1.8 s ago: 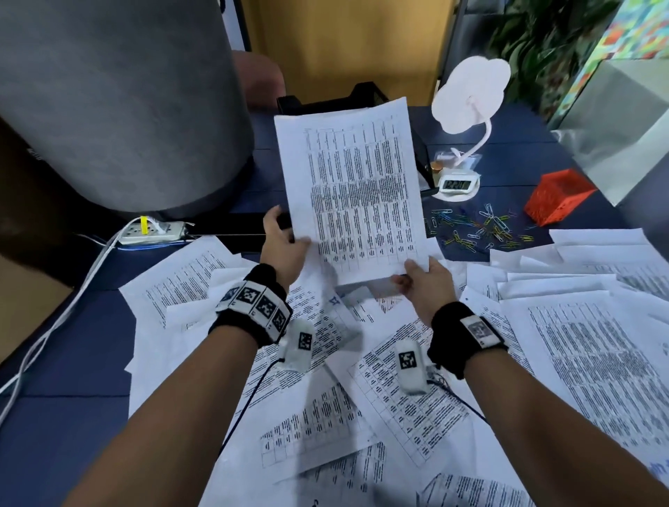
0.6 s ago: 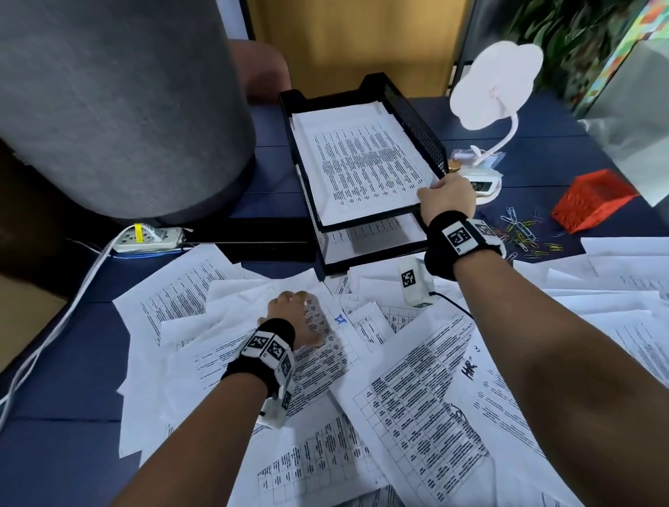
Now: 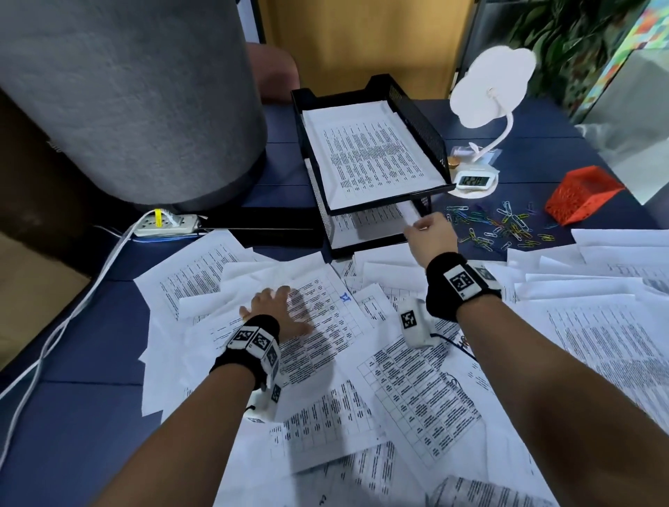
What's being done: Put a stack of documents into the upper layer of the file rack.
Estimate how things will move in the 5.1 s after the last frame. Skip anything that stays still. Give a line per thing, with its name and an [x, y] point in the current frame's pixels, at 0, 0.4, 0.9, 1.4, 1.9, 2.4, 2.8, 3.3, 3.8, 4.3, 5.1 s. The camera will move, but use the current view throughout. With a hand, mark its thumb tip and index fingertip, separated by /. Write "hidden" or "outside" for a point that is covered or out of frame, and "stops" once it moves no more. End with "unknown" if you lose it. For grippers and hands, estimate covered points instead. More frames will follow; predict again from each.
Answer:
stack of printed sheets marked IT in blue: [314, 329] [296, 337] [287, 323] [280, 315] [329, 367] [324, 361] [299, 287] [289, 263] [298, 271] [308, 228] [371, 151]
left hand: [313, 326]/[287, 288] [279, 337]/[250, 305] [271, 301]/[258, 296] [247, 305]/[232, 298] [265, 320]/[244, 295] [275, 297]/[276, 292] [261, 249]/[237, 230] [241, 246]/[223, 225] [259, 256]/[248, 251] [262, 223]/[253, 228] [319, 205]/[295, 180]
right hand: [409, 225]/[414, 227] [368, 321]/[372, 307] [350, 292]/[362, 303] [336, 290]/[346, 292] [380, 327]/[386, 324] [364, 311]/[373, 304] [352, 256]/[355, 250] [329, 245]/[339, 234] [367, 261]/[362, 231] [376, 271]/[376, 277] [422, 223]/[421, 221]

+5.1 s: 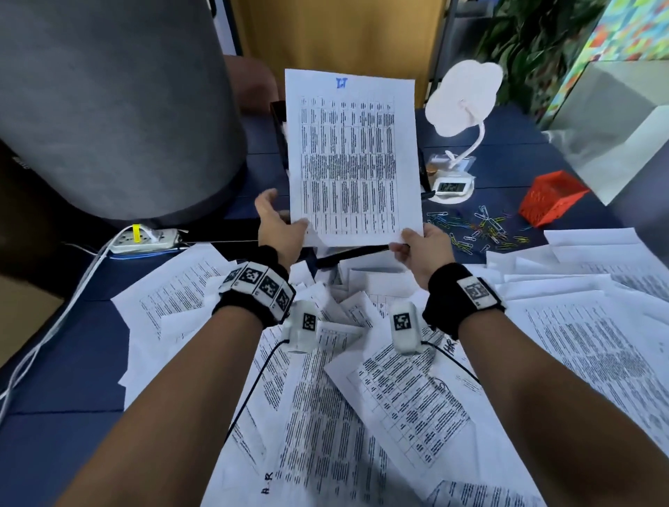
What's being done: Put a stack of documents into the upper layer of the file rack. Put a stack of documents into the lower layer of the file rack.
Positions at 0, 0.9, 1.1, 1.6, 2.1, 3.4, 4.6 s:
stack of printed sheets: [410, 397] [410, 397] [410, 397] [410, 397] [397, 386] [362, 321] [330, 374]
left hand: [303, 217]/[279, 193] [331, 209]/[329, 211] [327, 216]/[328, 209] [318, 302]/[319, 276] [339, 354]/[315, 316] [284, 341]/[280, 341] [280, 345]/[272, 338]
right hand: [405, 231]/[404, 229] [420, 183]/[416, 169] [417, 187]/[417, 183] [404, 280]/[400, 268] [403, 344]/[400, 322] [408, 317]/[441, 301] [367, 344]/[377, 326]

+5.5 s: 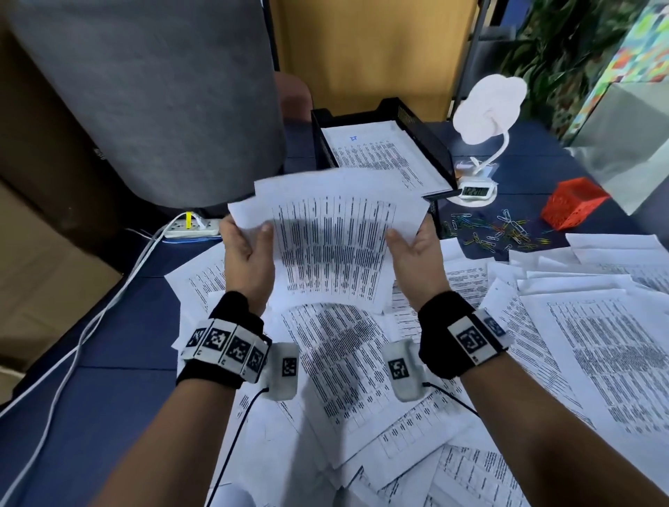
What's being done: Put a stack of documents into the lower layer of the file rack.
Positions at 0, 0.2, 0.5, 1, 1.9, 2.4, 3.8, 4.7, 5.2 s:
stack of printed sheets: [330, 243] [326, 253] [336, 240] [339, 243] [366, 197] [398, 154] [387, 160] stops
stack of printed sheets marked HR: [340, 366] [340, 366] [340, 366] [340, 366] [340, 366] [340, 366] [340, 366] [347, 357] [320, 315]
left hand: [265, 224]/[254, 213] [264, 235]/[261, 233] [289, 231]/[282, 215] [304, 252]/[299, 250] [327, 216]/[326, 220] [351, 215]/[348, 200] [360, 238]/[359, 211] [293, 324]/[286, 319] [265, 285]/[249, 280]
right hand: [389, 230]/[395, 215] [391, 249]/[394, 232] [388, 236]/[385, 214] [386, 263]/[388, 240] [413, 264]/[411, 262] [439, 207]/[441, 206] [429, 205]/[434, 197] [382, 327]/[386, 304] [367, 279]/[365, 286]

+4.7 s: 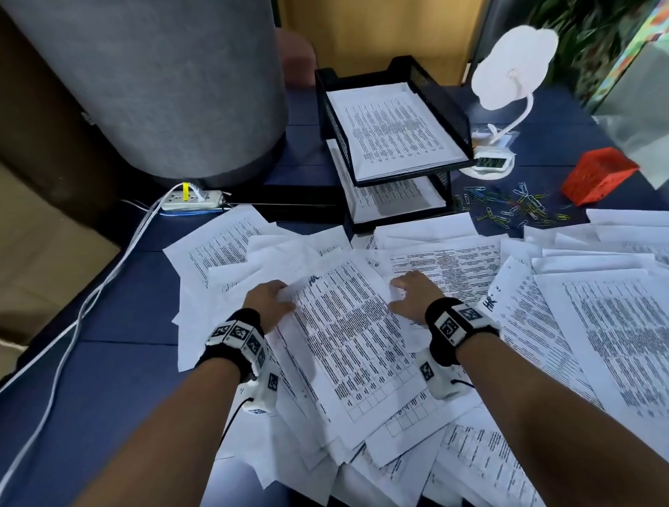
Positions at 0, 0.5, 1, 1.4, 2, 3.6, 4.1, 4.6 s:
stack of printed sheets marked HR: [350, 335] [320, 292] [317, 223] [314, 193] [358, 210] [378, 207] [401, 187] hidden
left hand: [295, 301]/[288, 296] [266, 261]/[250, 256] [285, 238]/[269, 234] [281, 210]/[276, 222] [322, 238]/[302, 219] [334, 294]/[312, 268] [331, 295]/[306, 263] [330, 297]/[306, 262]
right hand: [387, 306]/[392, 282] [373, 257]/[371, 263] [375, 232]/[375, 224] [379, 259]/[380, 259] [401, 270]/[404, 270] [421, 261]/[426, 260] [422, 228]/[426, 226] unknown

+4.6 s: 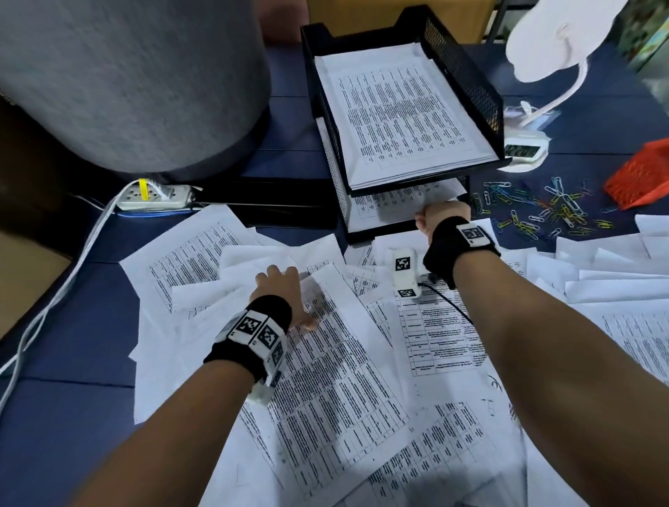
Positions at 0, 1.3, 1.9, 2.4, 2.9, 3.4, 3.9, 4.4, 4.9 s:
stack of printed sheets: [326, 387] [340, 400] [317, 396] [307, 314] [316, 359] [284, 239] [321, 253] [372, 288] [465, 317]
left hand: [317, 325]/[290, 278] [289, 351]/[278, 326] [246, 331]/[249, 320] [233, 312]/[174, 286] [266, 329]/[247, 323] [221, 245]/[204, 203] [252, 267]/[237, 244] [290, 266]/[301, 282] [388, 315]/[374, 301]

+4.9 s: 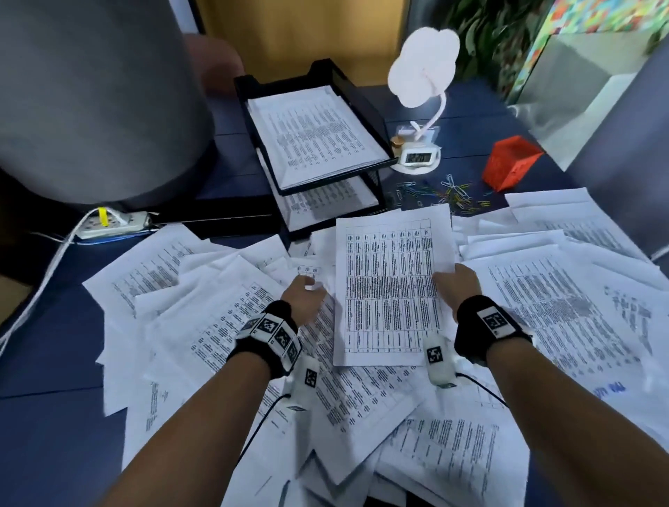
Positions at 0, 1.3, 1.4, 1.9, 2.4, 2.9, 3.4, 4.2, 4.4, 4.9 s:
stack of printed sheets: [392, 287] [358, 262] [351, 257] [325, 205] [327, 221] [327, 215] [336, 279] [325, 220] [326, 212] [329, 205]
left hand: [325, 288]/[314, 282] [304, 217]/[302, 229] [306, 223]/[297, 221] [280, 218]/[269, 223] [283, 211]/[273, 201] [280, 222]/[282, 237] [298, 272]/[281, 268] [291, 257]/[288, 256] [291, 247]/[286, 245] [310, 301]/[297, 265]
right hand: [437, 278]/[435, 277] [387, 223]/[397, 216] [385, 220]/[388, 204] [382, 209]/[385, 200] [385, 207]/[385, 193] [385, 225]/[384, 215] [390, 263]/[381, 257] [376, 252]/[373, 251] [373, 236]/[372, 233] [371, 200]/[368, 203]

